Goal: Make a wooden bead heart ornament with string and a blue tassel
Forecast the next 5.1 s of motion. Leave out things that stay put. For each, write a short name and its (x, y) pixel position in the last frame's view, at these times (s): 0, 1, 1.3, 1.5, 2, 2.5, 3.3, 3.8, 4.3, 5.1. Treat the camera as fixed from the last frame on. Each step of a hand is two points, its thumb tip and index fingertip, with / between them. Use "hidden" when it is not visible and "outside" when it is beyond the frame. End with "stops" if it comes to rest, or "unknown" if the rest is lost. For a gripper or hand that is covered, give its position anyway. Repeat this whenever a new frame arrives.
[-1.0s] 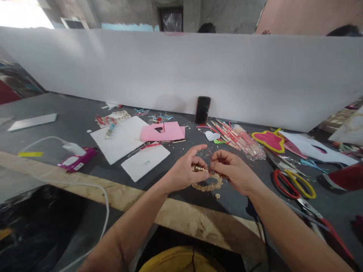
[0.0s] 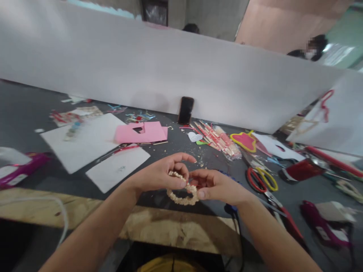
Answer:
wooden bead heart: (182, 190) (186, 176) (187, 160) (184, 156) (178, 154) (180, 158) (179, 150) (178, 149) (178, 149) (181, 149)
thin string: (189, 181) (192, 159) (191, 146) (192, 139) (194, 137) (190, 140) (191, 136) stops
left hand: (187, 185)/(195, 163) (189, 166)/(191, 167) (194, 148)/(196, 153) (193, 144)/(193, 150) (191, 144)/(188, 147) (190, 144)/(189, 148) (191, 135)/(190, 138) stops
right hand: (198, 196)/(185, 182) (192, 152)/(194, 159) (191, 141)/(195, 150) (193, 135)/(196, 146) (207, 122)/(201, 132) (190, 136)/(191, 140) (193, 134)/(191, 138) (192, 135)/(192, 138) (192, 138)/(191, 135) (193, 133)/(194, 139)

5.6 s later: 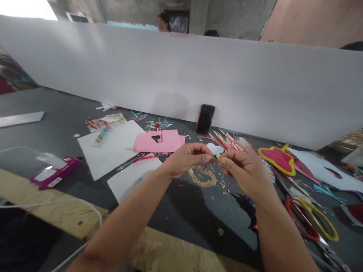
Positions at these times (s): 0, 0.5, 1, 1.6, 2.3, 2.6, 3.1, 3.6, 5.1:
wooden bead heart: (202, 176) (206, 173) (207, 182) (203, 182) (207, 177) (201, 172) (203, 170) (204, 172) (209, 170)
left hand: (214, 157)/(212, 158) (214, 157)/(212, 158) (219, 168)/(218, 169) (217, 162)/(216, 165) (215, 159)/(214, 158) (215, 159)/(211, 156) (214, 159)/(211, 156) (213, 161)/(212, 158) (215, 152)/(215, 155)

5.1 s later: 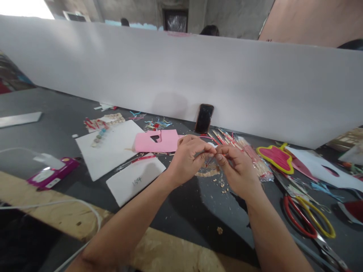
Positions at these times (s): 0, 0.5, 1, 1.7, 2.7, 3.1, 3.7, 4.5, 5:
wooden bead heart: (208, 169) (209, 158) (210, 151) (211, 175) (204, 177) (210, 179) (214, 181) (219, 172) (207, 181)
thin string: (216, 154) (211, 144) (212, 137) (218, 156) (217, 159) (218, 159) (218, 161) (217, 157) (216, 160)
left hand: (213, 152)/(213, 154) (195, 139)/(197, 141) (189, 136)/(190, 137) (215, 155)/(213, 154) (217, 159)/(217, 164) (217, 157)/(217, 160) (218, 159)/(219, 160) (212, 168)/(214, 160) (218, 159)/(218, 152)
right hand: (218, 155)/(215, 157) (231, 153)/(228, 155) (239, 146)/(236, 151) (225, 155)/(222, 157) (221, 157)/(217, 154) (217, 161)/(213, 159) (210, 164)/(213, 172) (219, 154)/(216, 152) (210, 166)/(209, 170)

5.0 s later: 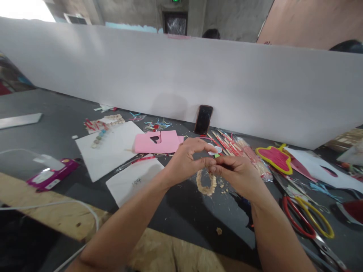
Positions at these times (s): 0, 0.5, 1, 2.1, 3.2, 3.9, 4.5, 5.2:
wooden bead heart: (206, 181) (206, 176) (206, 179) (205, 175) (199, 179) (204, 178) stops
left hand: (217, 160)/(217, 153) (218, 168)/(217, 140) (211, 170)/(218, 142) (218, 168)/(220, 169) (217, 167)/(216, 173) (217, 165)/(218, 170) (214, 165)/(214, 166) (214, 163)/(215, 166)
right hand: (210, 167)/(208, 171) (215, 162)/(210, 162) (213, 162)/(211, 164) (217, 158)/(215, 160) (219, 155)/(218, 161) (217, 157)/(220, 169) (219, 160)/(217, 163) (219, 160)/(217, 164)

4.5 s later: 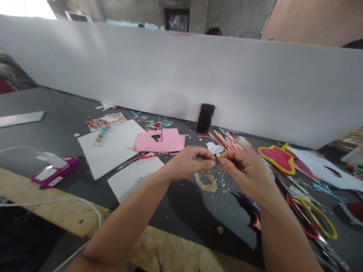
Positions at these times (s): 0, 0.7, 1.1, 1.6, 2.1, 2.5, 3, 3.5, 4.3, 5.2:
wooden bead heart: (206, 181) (206, 178) (209, 176) (213, 174) (217, 173) (206, 172) (216, 178) (217, 176) (210, 169) (213, 172)
thin string: (217, 162) (217, 162) (217, 161) (213, 159) (216, 156) (219, 155) (222, 155) (220, 154) stops
left hand: (216, 164)/(216, 165) (216, 162)/(217, 165) (214, 164)/(216, 169) (215, 157)/(212, 158) (209, 153)/(215, 157) (213, 153)/(218, 156) (219, 154)/(220, 156) (218, 152)/(218, 154) (218, 152)/(219, 155) (215, 153)/(217, 157)
right hand: (221, 159)/(219, 162) (221, 160)/(219, 163) (222, 158)/(219, 162) (216, 164)/(212, 164) (219, 158)/(216, 158) (223, 155)/(219, 157) (228, 157)/(223, 155) (224, 156)/(219, 155) (225, 155)/(223, 153) (223, 155)/(221, 157)

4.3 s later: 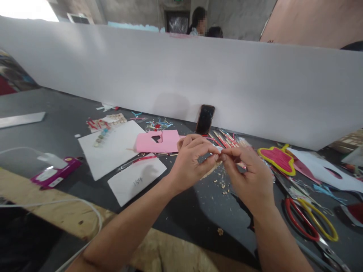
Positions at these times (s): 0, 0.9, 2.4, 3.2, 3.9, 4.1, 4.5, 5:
wooden bead heart: (210, 170) (212, 173) (211, 169) (212, 179) (207, 181) stops
left hand: (218, 154)/(219, 156) (215, 154)/(217, 158) (212, 154)/(214, 156) (213, 156)/(216, 160) (217, 161)/(217, 164) (217, 163)/(216, 166) (217, 164)/(217, 162) (215, 161)/(215, 162)

